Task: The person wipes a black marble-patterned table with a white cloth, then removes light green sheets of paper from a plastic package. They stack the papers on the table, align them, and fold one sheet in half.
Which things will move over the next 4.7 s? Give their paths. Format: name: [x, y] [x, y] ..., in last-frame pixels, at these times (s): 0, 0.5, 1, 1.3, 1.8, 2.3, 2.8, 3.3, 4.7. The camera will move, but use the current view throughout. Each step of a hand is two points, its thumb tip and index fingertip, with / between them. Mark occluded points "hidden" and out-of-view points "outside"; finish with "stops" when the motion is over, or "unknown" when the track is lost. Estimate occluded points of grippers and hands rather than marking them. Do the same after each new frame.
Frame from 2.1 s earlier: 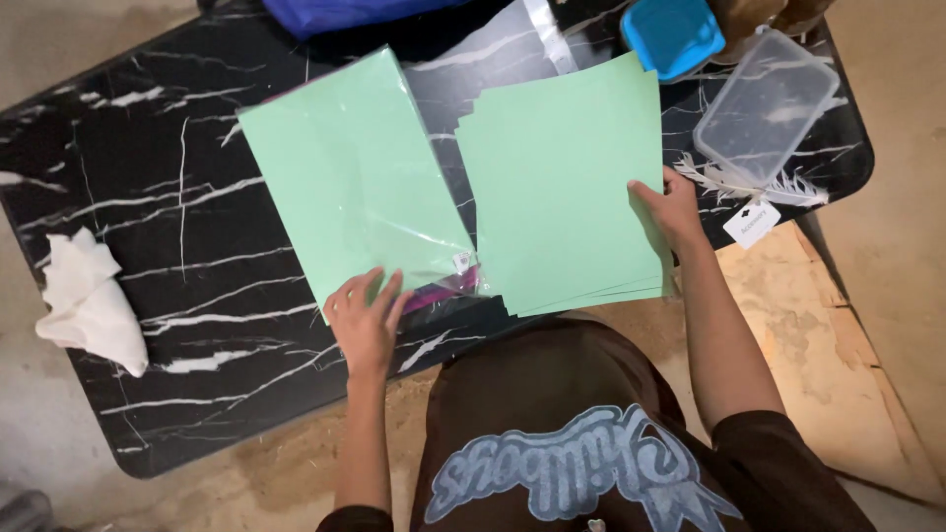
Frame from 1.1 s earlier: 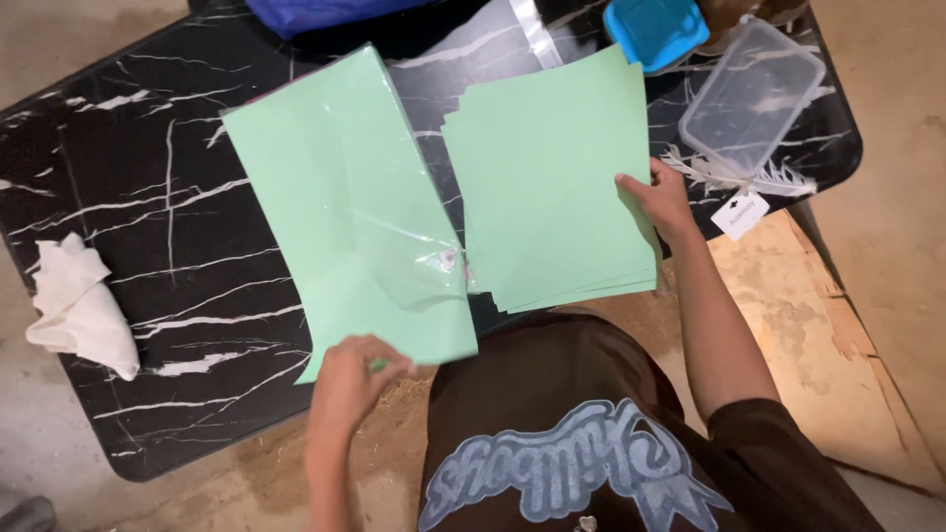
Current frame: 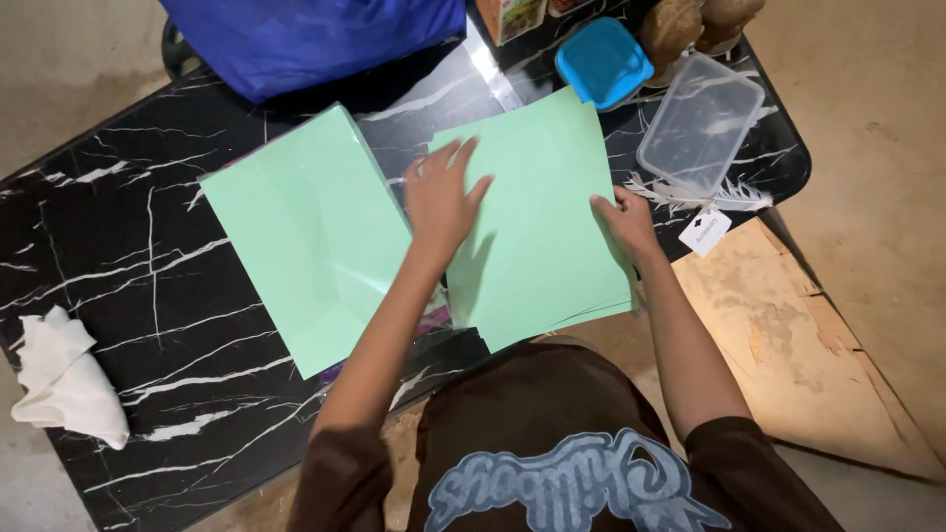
light green paper sheet: [318, 236] [318, 236] [323, 228] [356, 292] [541, 304] [534, 221] [520, 213] [520, 213] hidden
light green paper sheet: hidden hidden hidden hidden hidden [320, 230] [320, 230] [340, 263] [533, 228]
left hand: [481, 180]/[468, 143] [375, 350]/[349, 322] [363, 344]/[367, 327] [414, 413]/[416, 408] [509, 217]/[514, 218] [475, 207]/[469, 163] [376, 322]/[364, 293] [395, 351]/[398, 344] [511, 157]/[501, 150]
right hand: [595, 198]/[593, 193] [588, 202]/[591, 194] [589, 203]/[591, 196] [588, 204]/[590, 198] [605, 202]/[600, 197] [599, 195]/[597, 195] [585, 205]/[590, 194] [586, 207]/[591, 198] [584, 213]/[592, 200]

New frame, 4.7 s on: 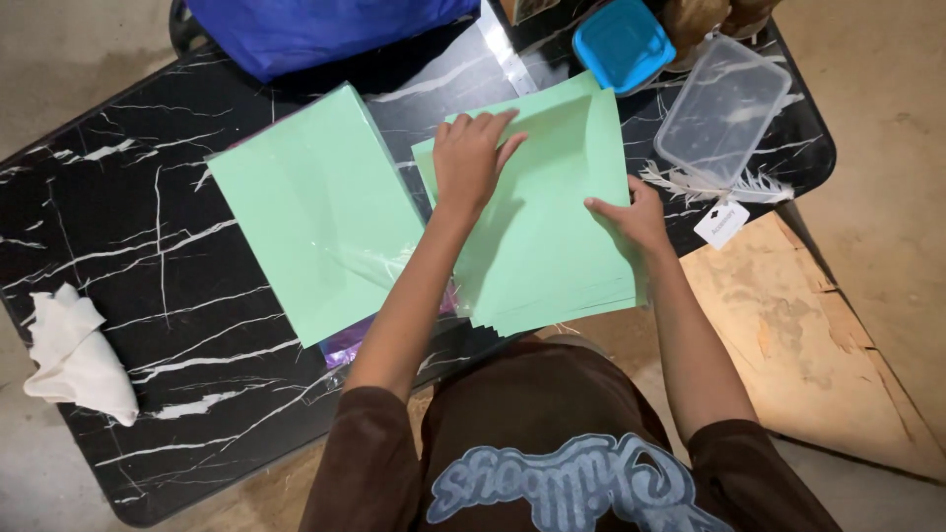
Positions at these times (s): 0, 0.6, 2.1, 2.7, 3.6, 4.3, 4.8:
light green paper sheet: [322, 214] [322, 214] [661, 426] [554, 240] [526, 211] stops
left hand: [517, 137]/[507, 130] [387, 305]/[373, 283] [469, 434]/[471, 423] [519, 155]/[518, 147] [373, 314]/[362, 292] [375, 310]/[376, 287] [381, 318]/[382, 302]

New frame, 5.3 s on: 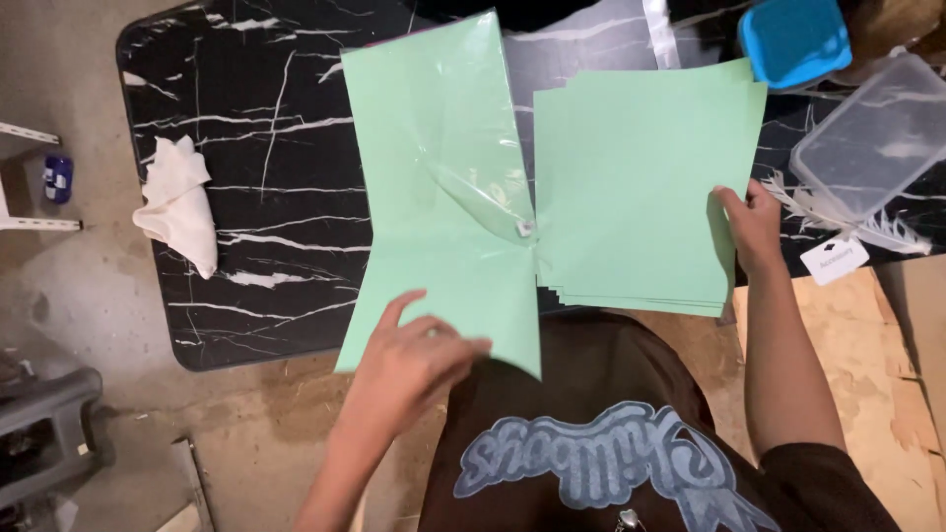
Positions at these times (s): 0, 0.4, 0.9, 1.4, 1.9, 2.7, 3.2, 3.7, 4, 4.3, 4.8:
stack of light green paper: [640, 188] [640, 188] [640, 188] [638, 197] [640, 203] [598, 162] [634, 122] [689, 61] [675, 64] [666, 64] [658, 84]
plastic package of colored paper: [439, 140] [439, 140] [439, 140] [419, 163] [364, 161] [387, 181] stops
light green paper sheet: [448, 251] [693, 350] [645, 202] hidden hidden hidden hidden hidden hidden hidden hidden
left hand: [472, 364]/[490, 348] [637, 304]/[670, 286] [640, 125]/[653, 107] [527, 161]/[533, 119] [475, 149]/[471, 115] [527, 162]/[499, 120] [537, 158]/[514, 131] [584, 103]/[565, 86] [589, 100]/[546, 65] [577, 101]/[555, 83] [573, 86]/[527, 66]
right hand: [719, 189]/[716, 185] [722, 191]/[719, 188] [696, 204]/[705, 182] [698, 211]/[712, 189] [717, 221]/[729, 200] [686, 196]/[699, 172] [684, 165]/[697, 133] [712, 106]/[723, 80] [706, 115]/[730, 77] [724, 76]/[744, 59] [808, 71]/[802, 41]

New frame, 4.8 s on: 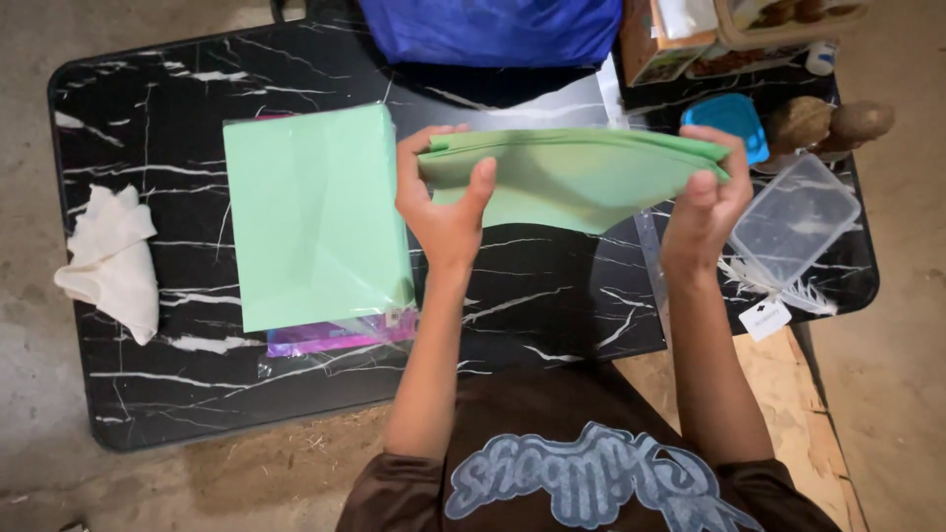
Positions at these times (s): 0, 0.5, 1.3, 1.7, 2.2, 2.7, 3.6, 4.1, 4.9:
stack of light green paper: [569, 174] [564, 175] [524, 173] [557, 207] [554, 234] [563, 211] [557, 200] [559, 214] [561, 196]
left hand: [496, 158]/[453, 134] [457, 135]/[435, 104] [466, 205]/[454, 192] [482, 228]/[427, 184] [492, 239]/[448, 203] [506, 221]/[463, 190] [498, 218]/[479, 199] [473, 182]/[447, 157] [492, 231]/[478, 233]
right hand: [692, 166]/[687, 138] [701, 140]/[707, 120] [580, 201]/[583, 199] [562, 228]/[580, 211] [600, 220]/[620, 184] [586, 226]/[607, 189] [574, 226]/[583, 214] [677, 215]/[660, 208] [598, 227]/[612, 189]

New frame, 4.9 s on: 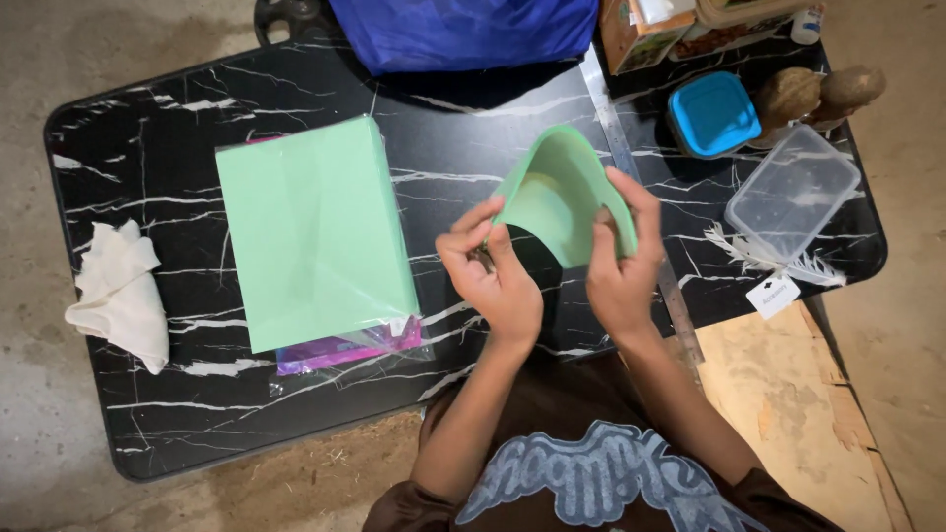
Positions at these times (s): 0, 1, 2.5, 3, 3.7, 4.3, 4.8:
stack of light green paper: [562, 189] [574, 165] [596, 221] [598, 233] [600, 245] [590, 238] [625, 253]
left hand: [495, 230]/[482, 233] [511, 208]/[507, 191] [526, 257]/[510, 230] [507, 259]/[486, 257] [514, 255]/[510, 251] [515, 244]/[499, 251] [541, 262]/[541, 235]
right hand: [601, 217]/[612, 178] [592, 197]/[582, 202] [581, 240]/[576, 226] [589, 238]/[570, 227] [606, 234]/[589, 223] [603, 220]/[585, 210] [699, 196]/[682, 200]

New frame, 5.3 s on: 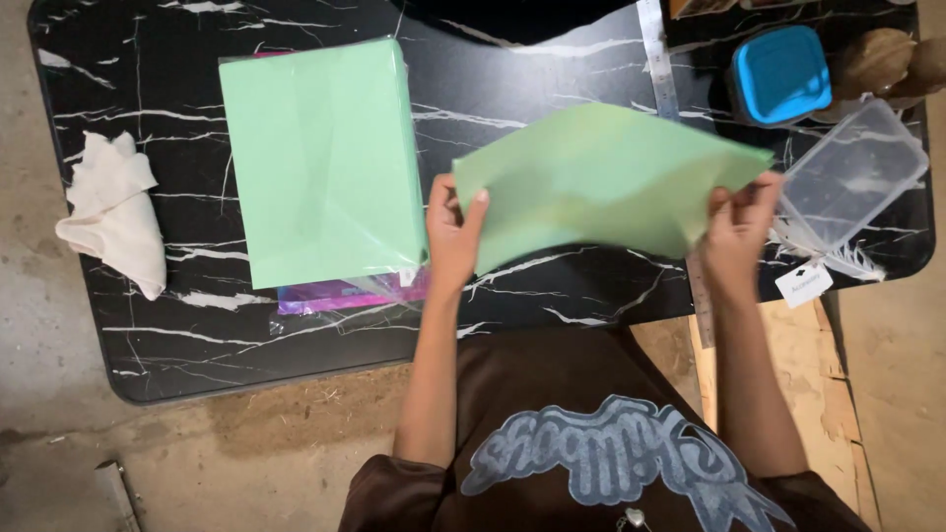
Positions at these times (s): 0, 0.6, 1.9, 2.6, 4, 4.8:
stack of light green paper: [599, 180] [617, 208] [587, 193] [592, 142] [599, 138] [576, 178]
left hand: [487, 196]/[477, 186] [503, 204]/[488, 188] [444, 177]/[445, 192] [483, 178]/[460, 157] [474, 192]/[468, 176] [455, 185]/[429, 157]
right hand: [720, 187]/[743, 176] [750, 217]/[758, 190] [741, 182]/[736, 177] [664, 188]/[671, 174] [653, 181]/[663, 170] [624, 194]/[665, 149]

